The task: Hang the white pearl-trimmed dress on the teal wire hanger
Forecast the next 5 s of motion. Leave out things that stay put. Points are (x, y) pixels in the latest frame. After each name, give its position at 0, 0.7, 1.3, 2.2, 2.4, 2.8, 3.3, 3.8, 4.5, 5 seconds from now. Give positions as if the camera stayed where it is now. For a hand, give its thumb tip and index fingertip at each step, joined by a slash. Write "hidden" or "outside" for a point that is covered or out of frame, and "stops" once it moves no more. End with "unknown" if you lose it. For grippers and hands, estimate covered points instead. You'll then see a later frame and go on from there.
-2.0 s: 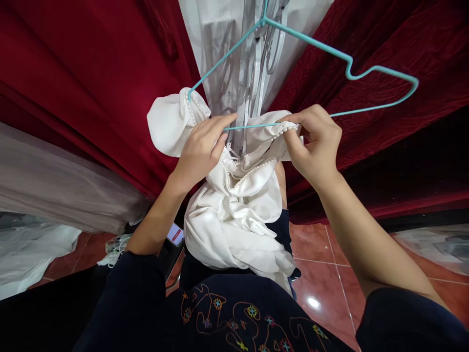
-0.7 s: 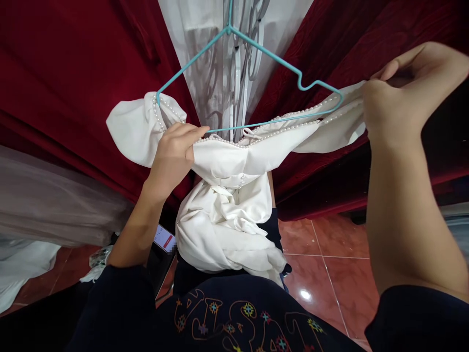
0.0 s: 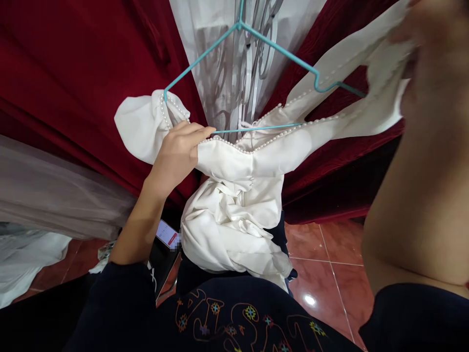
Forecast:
white pearl-trimmed dress: (236, 186) (237, 187) (234, 186) (244, 195) (245, 196) (246, 189) (238, 185) (238, 181) (238, 187) (237, 187)
left hand: (194, 141)/(217, 135) (194, 143)/(218, 139) (200, 138)/(218, 133) (198, 142)/(220, 131) (197, 142)/(219, 131) (210, 143)/(224, 127) (195, 127)/(166, 92) (135, 114)/(140, 113) (187, 127)/(196, 123) (184, 130)/(193, 129)

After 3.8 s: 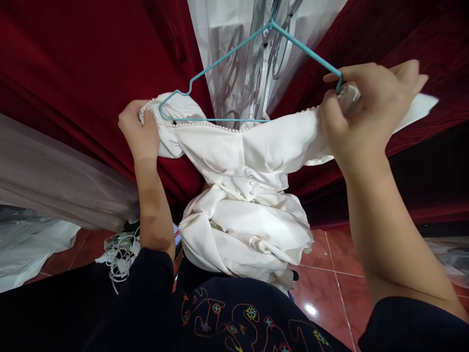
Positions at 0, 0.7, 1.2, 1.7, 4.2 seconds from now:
white pearl-trimmed dress: (245, 181) (245, 186) (244, 186) (249, 197) (249, 189)
left hand: (148, 109)/(153, 108) (198, 123)/(207, 120) (195, 127)/(203, 126) (200, 129)/(205, 129) (216, 134)/(235, 137)
right hand: (324, 103)/(325, 85) (350, 98)/(329, 95) (350, 95)/(360, 87) (362, 151)/(366, 146) unknown

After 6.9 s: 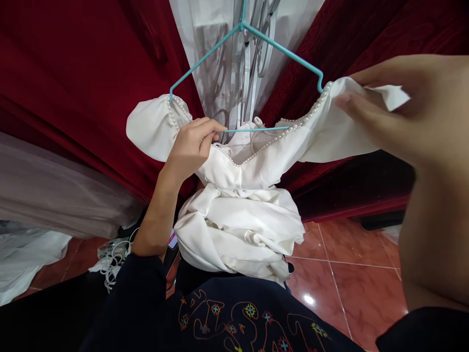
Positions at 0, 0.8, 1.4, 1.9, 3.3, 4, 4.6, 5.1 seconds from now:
white pearl-trimmed dress: (240, 188) (242, 189) (230, 191) (226, 186) (238, 190) (245, 199) (238, 203) (236, 199)
teal wire hanger: (245, 80) (249, 81) (250, 83) (251, 83) (239, 80) (248, 81) (262, 81) (265, 81)
left hand: (210, 135)/(227, 136) (214, 137)/(233, 136) (176, 123)/(162, 103) (128, 121)/(129, 102) (197, 137)/(206, 135) (200, 139)/(211, 134) (176, 161)/(178, 153) (168, 99)/(160, 93)
right hand: (342, 100)/(355, 86) (345, 79)/(332, 71) (239, 147)/(229, 139) (240, 147)/(229, 137) (303, 103)/(318, 84) (309, 139)/(308, 133) (295, 128)/(291, 119) (291, 133)/(284, 127)

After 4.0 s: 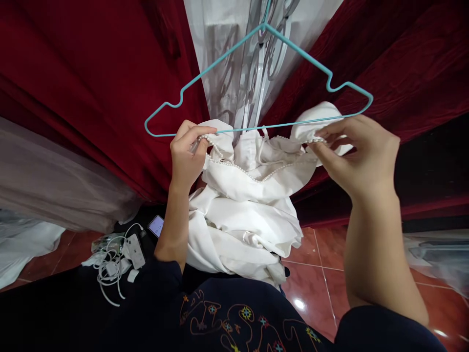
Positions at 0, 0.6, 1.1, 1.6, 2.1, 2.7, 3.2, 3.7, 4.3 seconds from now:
white pearl-trimmed dress: (248, 200) (240, 204) (239, 200) (241, 199) (243, 198) (242, 187) (243, 189) stops
teal wire hanger: (260, 82) (274, 82) (277, 83) (276, 83) (276, 79) (266, 81) (270, 74) (263, 76) (264, 77)
left hand: (206, 137)/(218, 133) (180, 158)/(182, 151) (177, 94)/(170, 88) (182, 66)/(188, 52) (213, 94)/(216, 82) (210, 94)/(203, 82) (204, 91)/(213, 73) (210, 117)/(209, 84) (209, 135)/(193, 111)
right hand: (316, 144)/(316, 138) (304, 132)/(300, 123) (299, 137)/(292, 130) (296, 132)/(293, 130) (344, 136)/(350, 140) unknown

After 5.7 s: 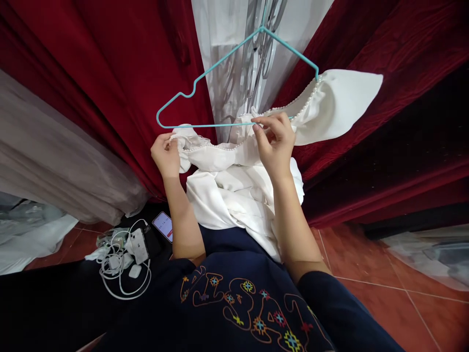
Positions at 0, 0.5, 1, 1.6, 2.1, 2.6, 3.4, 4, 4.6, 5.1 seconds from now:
white pearl-trimmed dress: (234, 174) (240, 172) (235, 174) (243, 177) (245, 180) (241, 184) (239, 186) (234, 182) (242, 183) (243, 174)
teal wire hanger: (255, 80) (249, 75) (238, 70) (235, 73) (239, 74) (238, 77) (261, 77) (260, 78) (267, 77) (253, 79)
left hand: (175, 138)/(174, 135) (209, 121)/(207, 115) (210, 120)/(210, 101) (209, 114)/(207, 97) (212, 116)/(209, 97) (219, 116)/(217, 105) (159, 110)/(162, 111) (198, 54)/(197, 43) (219, 119)/(230, 115) (211, 115)/(216, 118)
right hand: (257, 125)/(252, 122) (249, 121)/(245, 118) (244, 117)/(242, 115) (303, 95)/(304, 90) (333, 121)/(334, 143) (260, 118)/(253, 115) (271, 118)/(273, 119) (260, 118)/(262, 122) (264, 120)/(265, 122) (374, 118)/(398, 111)

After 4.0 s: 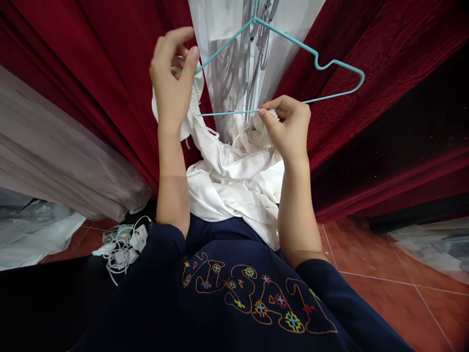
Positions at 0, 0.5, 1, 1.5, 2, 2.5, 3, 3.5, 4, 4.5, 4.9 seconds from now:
white pearl-trimmed dress: (234, 174) (242, 176) (244, 167) (243, 168) (241, 168) (237, 172) (235, 172) (234, 173) stops
teal wire hanger: (258, 68) (264, 67) (250, 70) (245, 69) (246, 72) (246, 70) (251, 66) stops
left hand: (196, 46)/(194, 35) (218, 112)/(229, 108) (210, 107)/(215, 110) (211, 107)/(212, 113) (210, 109)/(213, 113) (213, 110)/(214, 113) (220, 113)/(226, 111) (199, 116)/(205, 116) (195, 117)/(201, 117) (178, 110)/(178, 105) (193, 95)/(182, 65)
right hand: (258, 110)/(261, 114) (263, 110)/(264, 113) (375, 104)/(399, 96) unknown

